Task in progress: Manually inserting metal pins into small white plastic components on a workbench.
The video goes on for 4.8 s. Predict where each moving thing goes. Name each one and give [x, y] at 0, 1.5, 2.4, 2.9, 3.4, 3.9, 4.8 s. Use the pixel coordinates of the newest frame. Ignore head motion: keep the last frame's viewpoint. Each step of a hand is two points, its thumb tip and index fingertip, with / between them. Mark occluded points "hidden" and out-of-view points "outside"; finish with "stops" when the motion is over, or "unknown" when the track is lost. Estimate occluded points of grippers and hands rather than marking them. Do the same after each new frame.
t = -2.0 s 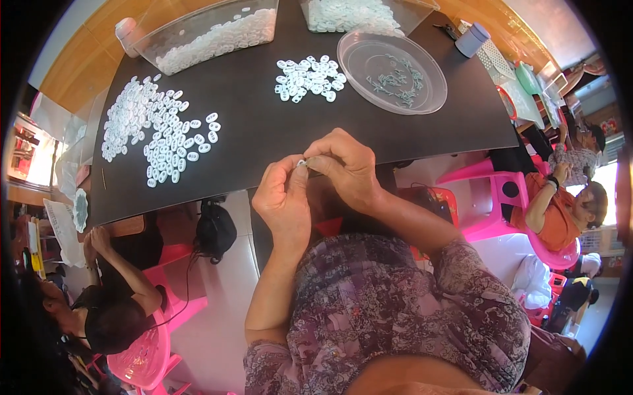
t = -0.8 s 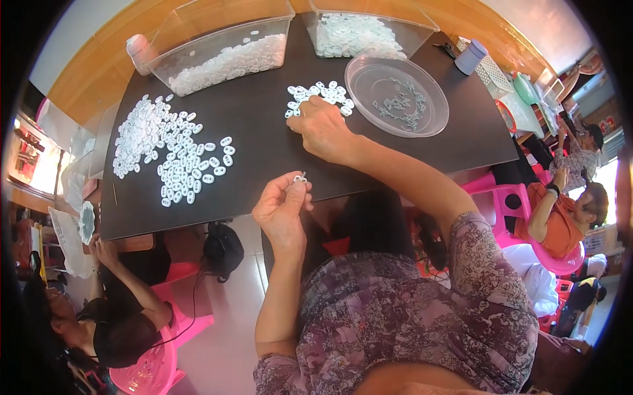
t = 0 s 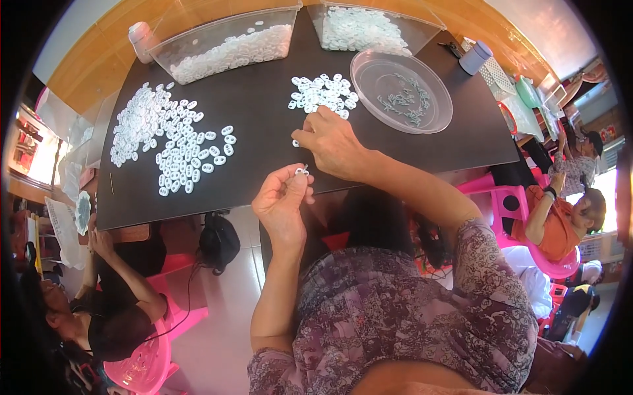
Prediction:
white two-hole plastic component: [296, 143] [305, 163] [304, 167] [300, 171] [300, 174] stops
right hand: [313, 143]/[300, 138] [314, 165]/[306, 158] [313, 168]/[307, 163] [310, 174]/[305, 172] [309, 185]/[303, 173] [309, 185]/[303, 169] [308, 191]/[306, 171]

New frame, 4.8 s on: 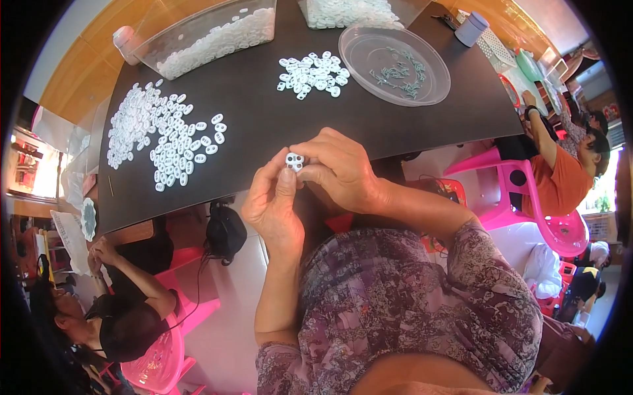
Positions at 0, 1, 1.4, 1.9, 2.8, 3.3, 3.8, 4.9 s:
white plastic component: [295, 166] [292, 169] [291, 170] [308, 157] hidden hidden hidden hidden
white two-hole plastic component: [295, 159] [289, 164] [288, 167] [308, 155] hidden hidden hidden hidden
left hand: [289, 169]/[283, 151] [278, 172]/[281, 161] [279, 176]/[281, 164] [291, 159]/[289, 145] [272, 91]/[270, 90] [301, 139]/[297, 135] [309, 148]/[305, 142] [307, 148]/[303, 145]
right hand: [302, 172]/[297, 151] [295, 172]/[290, 155] [293, 174]/[290, 159] [316, 157]/[313, 146] outside [370, 76]/[365, 73] [357, 70]/[352, 70] [362, 59]/[360, 59]

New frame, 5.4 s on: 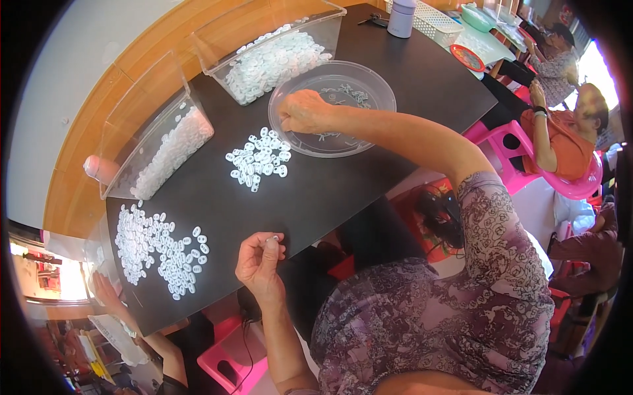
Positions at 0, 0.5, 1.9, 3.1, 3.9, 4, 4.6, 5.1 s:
white plastic component: [274, 238] [273, 238] hidden [295, 260] [288, 262] [289, 261] [281, 258] [282, 255]
small metal pin: hidden hidden hidden [297, 255] [289, 257] [290, 256] [281, 253] [283, 251]
left hand: [272, 238]/[270, 235] [270, 237]/[268, 234] [281, 246]/[277, 238] [298, 261]/[291, 252] [289, 263]/[282, 253] [291, 264]/[284, 254] [283, 259]/[277, 250] [284, 257]/[279, 247]
right hand: [290, 122]/[289, 121] [298, 125]/[294, 121] [294, 241]/[292, 241] [305, 253]/[303, 247] [296, 254]/[294, 248] [297, 255]/[295, 248] [290, 252]/[286, 245] [291, 247]/[289, 244]

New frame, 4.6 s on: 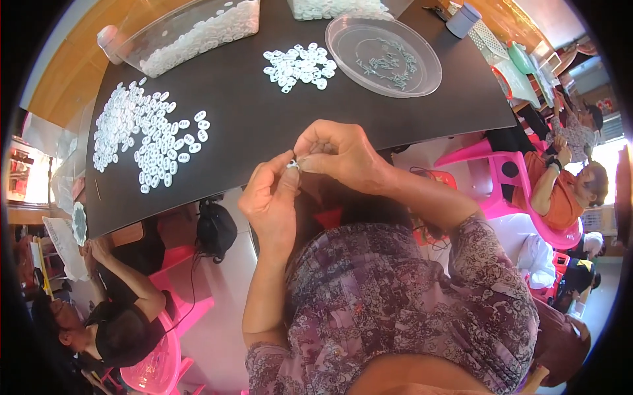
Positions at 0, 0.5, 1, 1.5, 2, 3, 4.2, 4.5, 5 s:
white plastic component: [293, 166] [294, 164] [293, 150] [281, 142] [280, 143] [276, 146] [278, 152] stops
white two-hole plastic component: hidden hidden hidden hidden [318, 83] [293, 127] [287, 136] stops
small metal pin: [295, 161] [296, 160] [292, 149] [287, 138] [288, 138] [281, 140] [284, 147] stops
left hand: [295, 167]/[291, 156] [295, 167]/[293, 154] [294, 154]/[289, 142] [284, 145]/[278, 133] [284, 146]/[278, 133] [279, 147]/[273, 136] [282, 154]/[277, 142] stops
right hand: [305, 162]/[303, 154] [306, 158]/[305, 155] [306, 142]/[305, 141] [322, 92]/[328, 86] [320, 87]/[321, 76] [297, 125]/[290, 123] [293, 133]/[287, 131] stops

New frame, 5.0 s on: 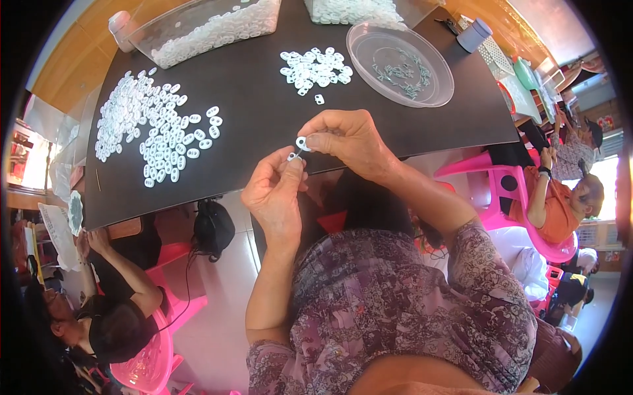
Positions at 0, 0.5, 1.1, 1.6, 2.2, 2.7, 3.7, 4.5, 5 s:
white plastic component: [293, 157] [294, 157] [296, 157] [298, 156] [300, 158] [306, 159] [305, 166] [300, 169] [301, 171]
white two-hole plastic component: [303, 143] [302, 146] [299, 150] [300, 150] [300, 152] [305, 154] [305, 159] [299, 162] [299, 165]
right hand: [311, 141]/[304, 138] [310, 145]/[303, 142] [309, 147]/[302, 145] [310, 148]/[303, 146] [310, 164]/[300, 149] [315, 162]/[306, 145] [315, 173]/[307, 154] [308, 180]/[305, 154] [304, 179]/[307, 160]

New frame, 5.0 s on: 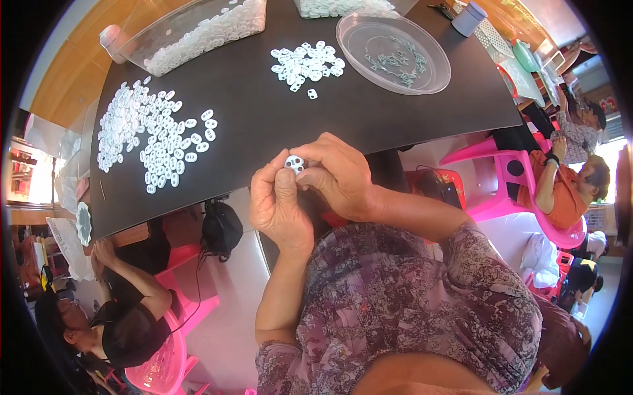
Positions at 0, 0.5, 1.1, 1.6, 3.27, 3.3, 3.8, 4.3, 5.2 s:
white two-hole plastic component: [294, 162] [293, 166] [293, 171] [295, 177] hidden hidden hidden hidden hidden
white plastic component: [313, 94] [313, 94] [313, 94] [313, 94] [303, 106] [301, 108] [321, 122] [315, 125] [313, 129]
left hand: [285, 170]/[284, 157] [281, 172]/[286, 161] [282, 182]/[282, 163] [282, 184]/[286, 171] [303, 101]/[302, 102] [303, 103]/[301, 104] [326, 119]/[316, 111] [310, 124]/[312, 119] [311, 128]/[311, 125]
right hand: [300, 175]/[300, 156] [298, 176]/[299, 157] [294, 182]/[299, 162] [294, 182]/[299, 168] outside outside [332, 127]/[332, 129] [343, 122]/[341, 125] [352, 63]/[354, 63]

